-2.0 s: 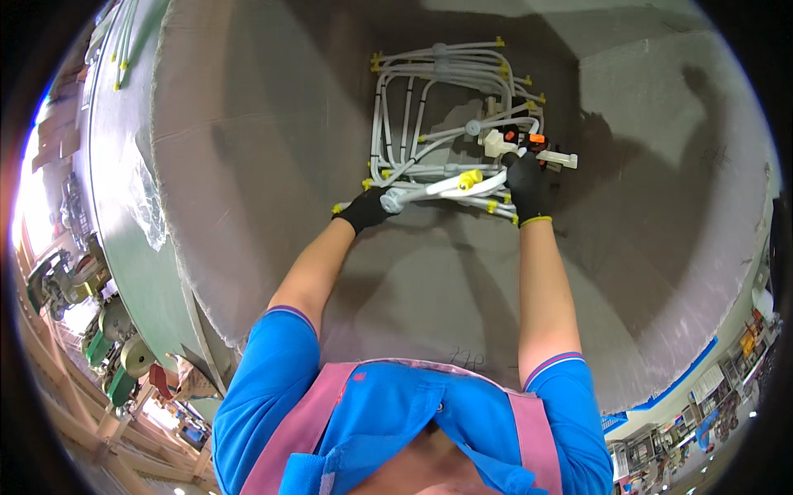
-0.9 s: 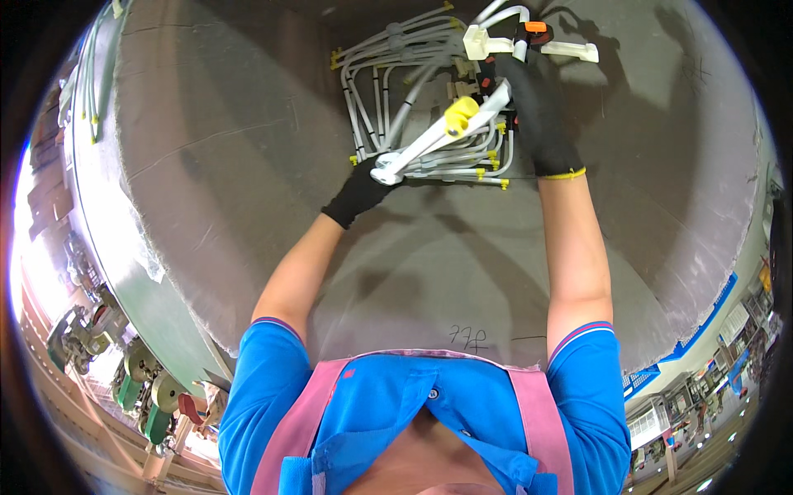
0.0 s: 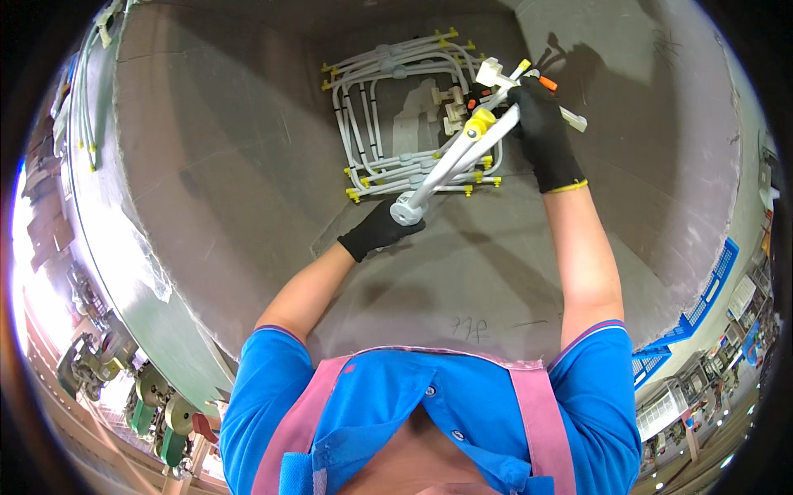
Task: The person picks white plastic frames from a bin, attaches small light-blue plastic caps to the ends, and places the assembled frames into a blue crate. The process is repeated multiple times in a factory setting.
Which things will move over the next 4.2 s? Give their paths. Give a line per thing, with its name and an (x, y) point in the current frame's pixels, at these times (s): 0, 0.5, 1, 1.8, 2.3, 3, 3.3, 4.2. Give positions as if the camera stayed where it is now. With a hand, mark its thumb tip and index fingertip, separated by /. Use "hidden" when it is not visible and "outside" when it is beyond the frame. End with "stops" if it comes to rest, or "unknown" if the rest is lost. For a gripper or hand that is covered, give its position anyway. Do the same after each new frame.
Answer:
assembled white folding frame with yellow feet: (468, 142) (444, 136) (474, 122) (422, 59) (432, 74) (439, 78) (416, 67) (443, 149)
left hand: (423, 226)/(420, 214) (407, 185)/(400, 171) (423, 186)/(424, 173) (369, 88)/(366, 85) (396, 146)/(385, 139) (388, 116)/(385, 108) (374, 112)/(369, 106) (428, 235)/(429, 205)
right hand: (513, 98)/(509, 100) (546, 97)/(532, 79) (530, 81)/(518, 80) (460, 35)/(450, 23) (421, 56)/(419, 45) (448, 55)/(443, 42) (412, 39)/(413, 32) (525, 154)/(518, 133)

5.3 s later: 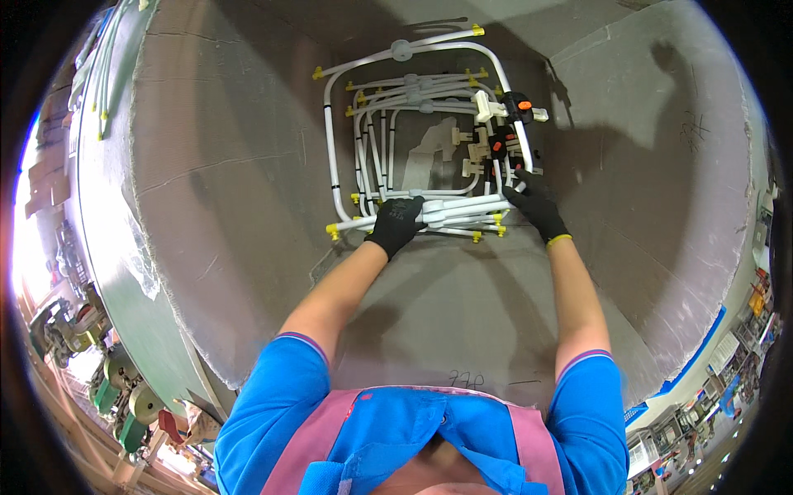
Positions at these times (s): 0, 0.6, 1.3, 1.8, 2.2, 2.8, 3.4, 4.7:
assembled white folding frame with yellow feet: (424, 146) (427, 117) (427, 117) hidden hidden hidden hidden hidden
white U-shaped tube with black and orange clamp: hidden hidden (587, 324) (587, 324) (599, 303) (610, 411) (588, 476) outside
plain white U-shaped tube with yellow tips: hidden hidden hidden (543, 429) (543, 429) (543, 429) (543, 429) (522, 472)
left hand: (422, 225)/(420, 204) (412, 257)/(408, 241) (478, 336)/(493, 310) (549, 428)/(557, 420) (598, 294)/(610, 276) (616, 406)/(613, 400) outside/(595, 491) outside
right hand: (504, 191)/(515, 172) (509, 281)/(519, 267) (570, 458)/(583, 454) (474, 468)/(480, 466) (472, 466)/(476, 465) (498, 464)/(499, 461) (503, 421)/(499, 418) (530, 477)/(527, 476)

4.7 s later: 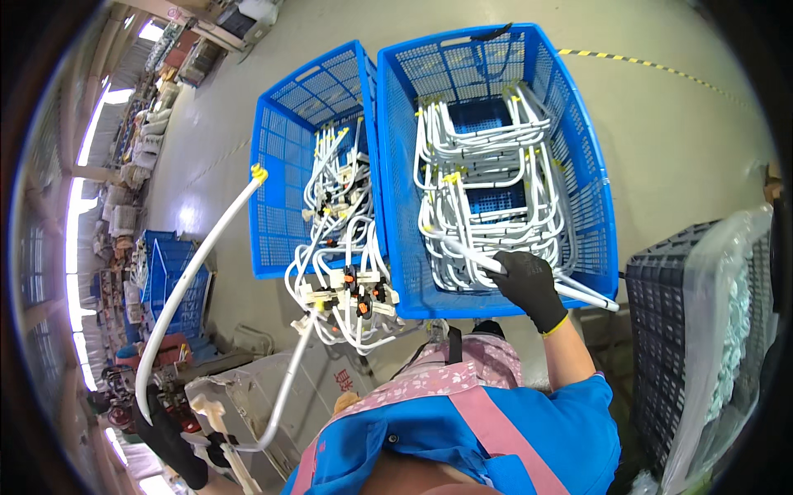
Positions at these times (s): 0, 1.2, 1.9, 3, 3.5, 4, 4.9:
white U-shaped tube with black and orange clamp: (198, 365) outside (555, 494) (591, 481) outside outside outside
plain white U-shaped tube with yellow tips: (508, 269) outside (542, 483) (580, 471) (570, 492) outside outside
left hand: (149, 399)/(146, 392) outside (656, 474)/(663, 469) (715, 387)/(717, 382) outside outside outside/(616, 494)
right hand: (485, 272)/(496, 266) outside outside outside outside outside outside

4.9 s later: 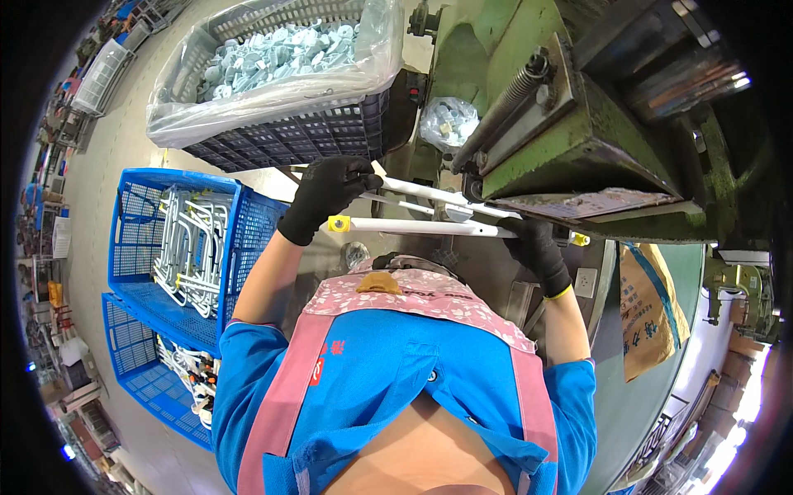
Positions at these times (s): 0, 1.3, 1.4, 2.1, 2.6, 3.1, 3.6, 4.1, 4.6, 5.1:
plain white U-shaped tube with yellow tips: (434, 228) (444, 189) (445, 190) (456, 188) (452, 187) (446, 187) (450, 196) stops
light-blue plastic cap: hidden hidden hidden hidden (397, 269) (405, 238) (460, 201) (456, 205) (463, 207) (464, 206)
left hand: (378, 180)/(371, 177) (364, 186)/(365, 180) (364, 186)/(366, 181) (368, 184)/(368, 182) (406, 279)/(419, 260) (391, 224)/(415, 211) (457, 217)/(459, 184) (421, 208)/(426, 166) (393, 190)/(403, 170) (396, 186)/(403, 168)
right hand: (505, 236)/(497, 219) (497, 225)/(497, 208) (495, 225)/(495, 210) (481, 262)/(489, 223) (483, 252)/(512, 209) (483, 242)/(504, 206) (481, 240)/(504, 202) (494, 239)/(505, 211) (501, 227)/(514, 224) (499, 225)/(513, 222)

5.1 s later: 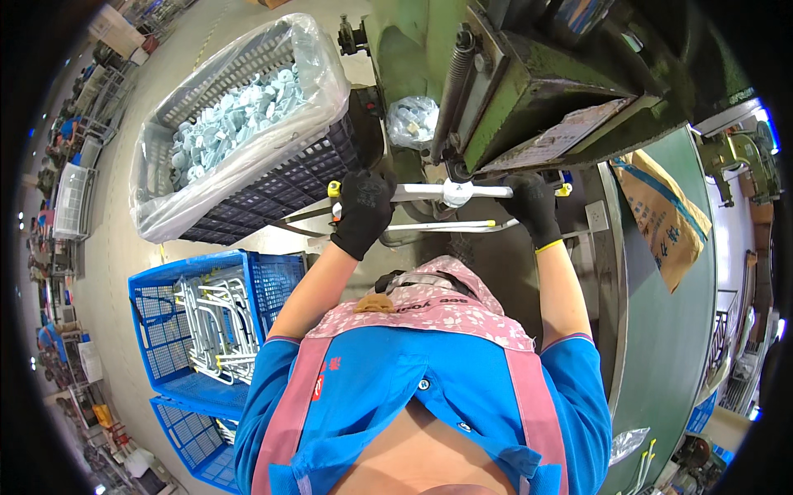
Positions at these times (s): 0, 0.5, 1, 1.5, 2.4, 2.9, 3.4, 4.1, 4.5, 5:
white U-shaped tube with black and orange clamp: (434, 196) (435, 186) (448, 230) (484, 241) (435, 260) (431, 268) (443, 276) (437, 266) stops
plain white U-shaped tube with yellow tips: (440, 189) (443, 179) (460, 227) (491, 239) (434, 252) (426, 252) (440, 266) (427, 259) stops
light-blue plastic cap: (457, 192) (461, 185) (456, 226) (478, 243) (433, 241) (415, 240) (419, 242) (425, 245) stops
left hand: (388, 198)/(388, 180) (388, 194)/(389, 172) (445, 228)/(441, 219) (477, 249)/(482, 219) (309, 238)/(313, 236) (254, 151)/(252, 153) (276, 138)/(274, 129) (275, 109)/(279, 105) (287, 123)/(288, 118) (385, 168)/(382, 141)
right hand: (496, 197)/(508, 189) (508, 185)/(521, 182) (509, 220)/(519, 210) (520, 235)/(528, 219) (523, 269)/(515, 261) (485, 283)/(489, 269) (495, 305)/(495, 291) (486, 295)/(485, 279) (484, 300)/(484, 284) (478, 277)/(468, 257)

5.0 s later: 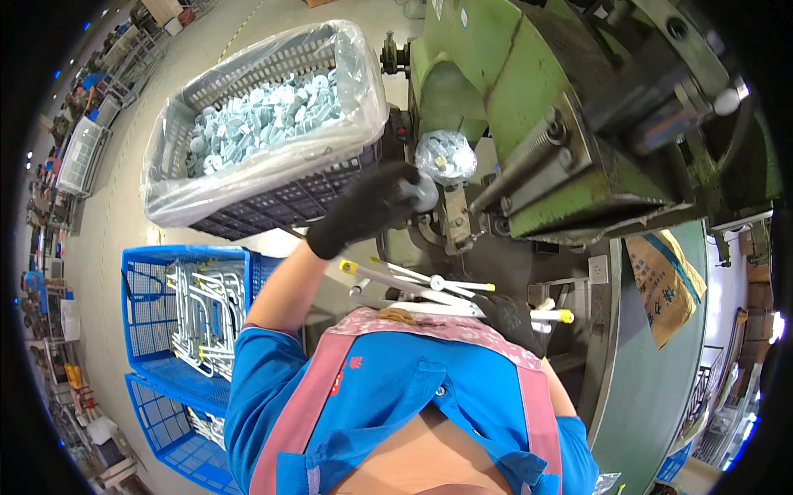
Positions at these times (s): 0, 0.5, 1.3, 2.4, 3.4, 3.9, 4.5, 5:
white U-shaped tube with black and orange clamp: (440, 304) (471, 296) (448, 240) (434, 233) (425, 231) (450, 232) (453, 232) (458, 235)
plain white U-shaped tube with yellow tips: (434, 295) (464, 289) (453, 253) (439, 239) (426, 226) (444, 225) (449, 225) (456, 229)
light-blue plastic cap: (437, 282) (467, 284) hidden (450, 256) hidden hidden hidden hidden
light-blue plastic cap: (421, 193) (491, 240) (493, 246) (493, 246) (493, 246) hidden hidden hidden
light-blue plastic cap: hidden hidden hidden hidden (440, 269) (473, 237) stops
left hand: (413, 201)/(414, 173) (472, 245)/(474, 221) (386, 267)/(381, 250) (380, 244)/(372, 227) (444, 283)/(441, 256) (481, 246)/(479, 217) (482, 250)/(467, 228) (449, 246)/(446, 212)
right hand: (481, 317)/(473, 296) (507, 299)/(501, 282) (493, 244)/(484, 224) (485, 243)/(471, 220) (490, 250)/(494, 223) (490, 249)/(497, 225) (495, 256)/(498, 227) (502, 257)/(511, 236)

